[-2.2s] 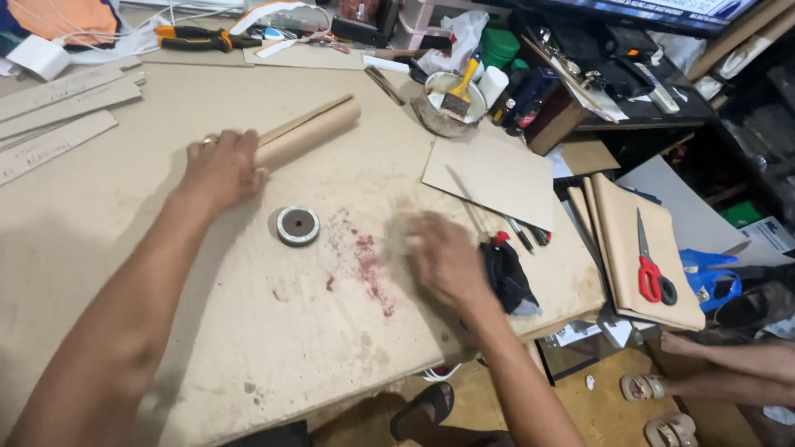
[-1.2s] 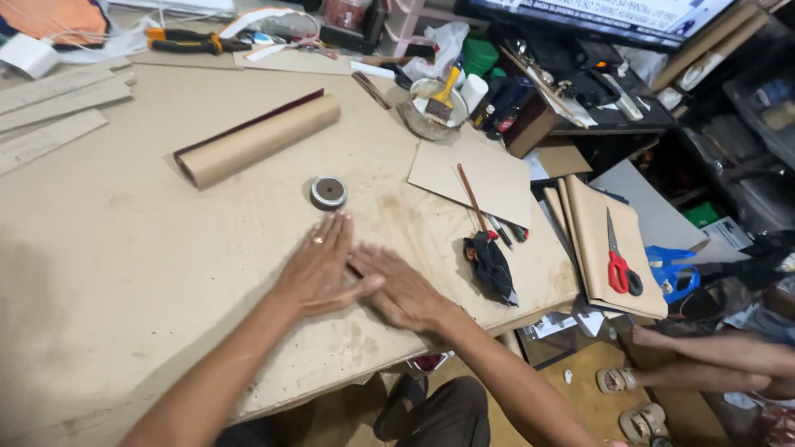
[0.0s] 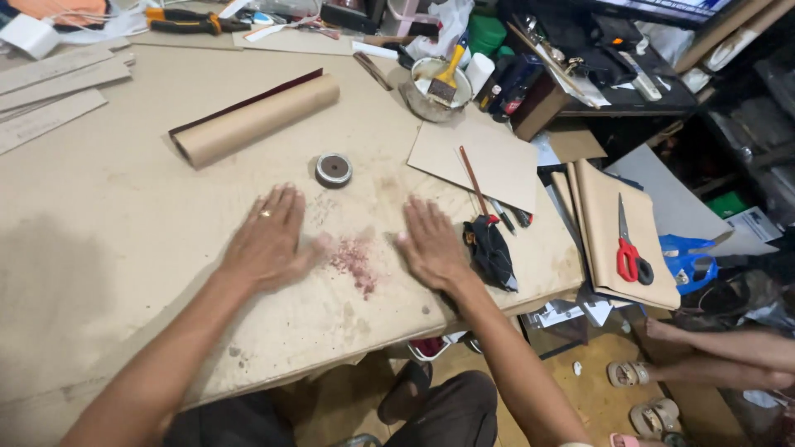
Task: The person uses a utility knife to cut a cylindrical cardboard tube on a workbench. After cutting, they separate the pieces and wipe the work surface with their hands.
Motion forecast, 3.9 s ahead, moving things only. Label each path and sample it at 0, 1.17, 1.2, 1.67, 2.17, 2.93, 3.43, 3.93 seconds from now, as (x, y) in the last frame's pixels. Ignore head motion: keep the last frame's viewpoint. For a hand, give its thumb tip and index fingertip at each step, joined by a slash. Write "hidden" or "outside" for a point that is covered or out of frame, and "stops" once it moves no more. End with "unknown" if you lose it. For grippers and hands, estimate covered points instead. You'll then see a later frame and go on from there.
black cloth-wrapped tool with long orange blade: (488, 246) (488, 246) (488, 246) (488, 246) (486, 241) (479, 330) (492, 329) (437, 338)
pile of dark red shavings: (354, 262) (357, 282) (363, 294) stops
left hand: (330, 246)/(301, 199) (346, 274)/(319, 224) (350, 277)/(322, 226) (325, 298)/(286, 239) (337, 317)/(332, 255) (322, 299)/(294, 248) (392, 332)/(371, 250) (384, 311)/(389, 297)
right hand: (392, 237)/(402, 206) (383, 274)/(371, 242) (396, 255)/(386, 228) (379, 248)/(371, 219) (471, 251)/(498, 221) (507, 339)/(496, 303) (506, 376)/(511, 320) (435, 367)/(429, 345)

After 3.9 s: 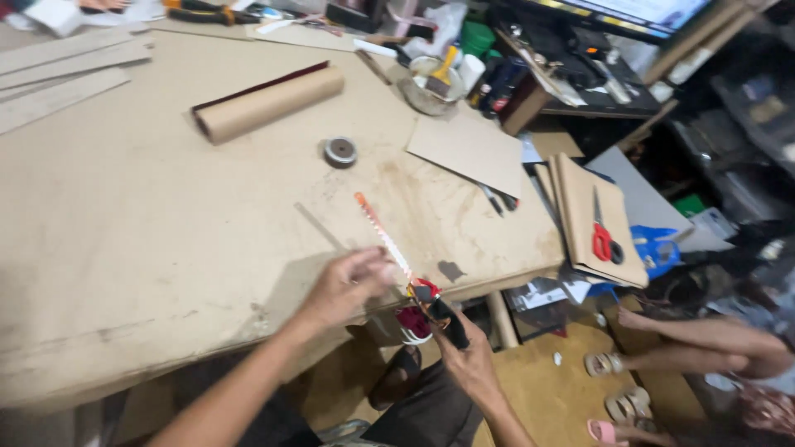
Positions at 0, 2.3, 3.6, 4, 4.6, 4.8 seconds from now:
left hand: (388, 271)/(391, 262) outside unknown
right hand: (432, 325)/(426, 307) (92, 120)/(80, 103) (163, 92)/(151, 93) (412, 181)/(410, 148) (370, 252)/(368, 209) (380, 298)/(350, 254)

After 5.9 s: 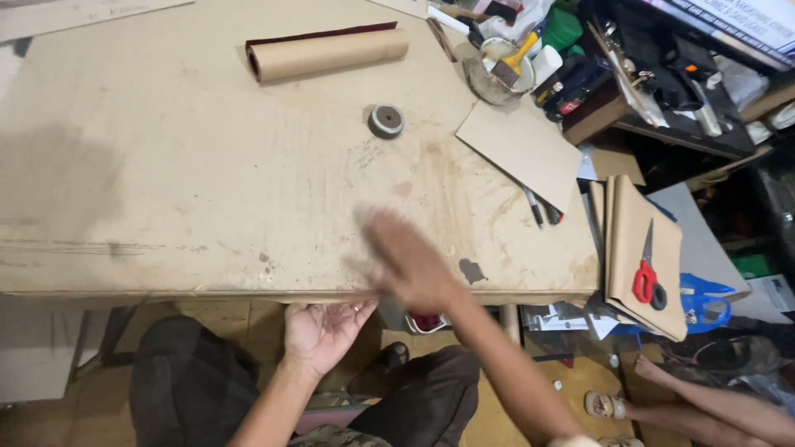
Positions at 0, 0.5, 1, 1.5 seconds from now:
left hand: (319, 286)/(343, 275) (319, 296)/(339, 294) (312, 296)/(348, 289) (271, 295)/(299, 292)
right hand: (368, 278)/(357, 221) (362, 275)/(346, 220) (420, 233)/(421, 200) (345, 286)/(316, 270)

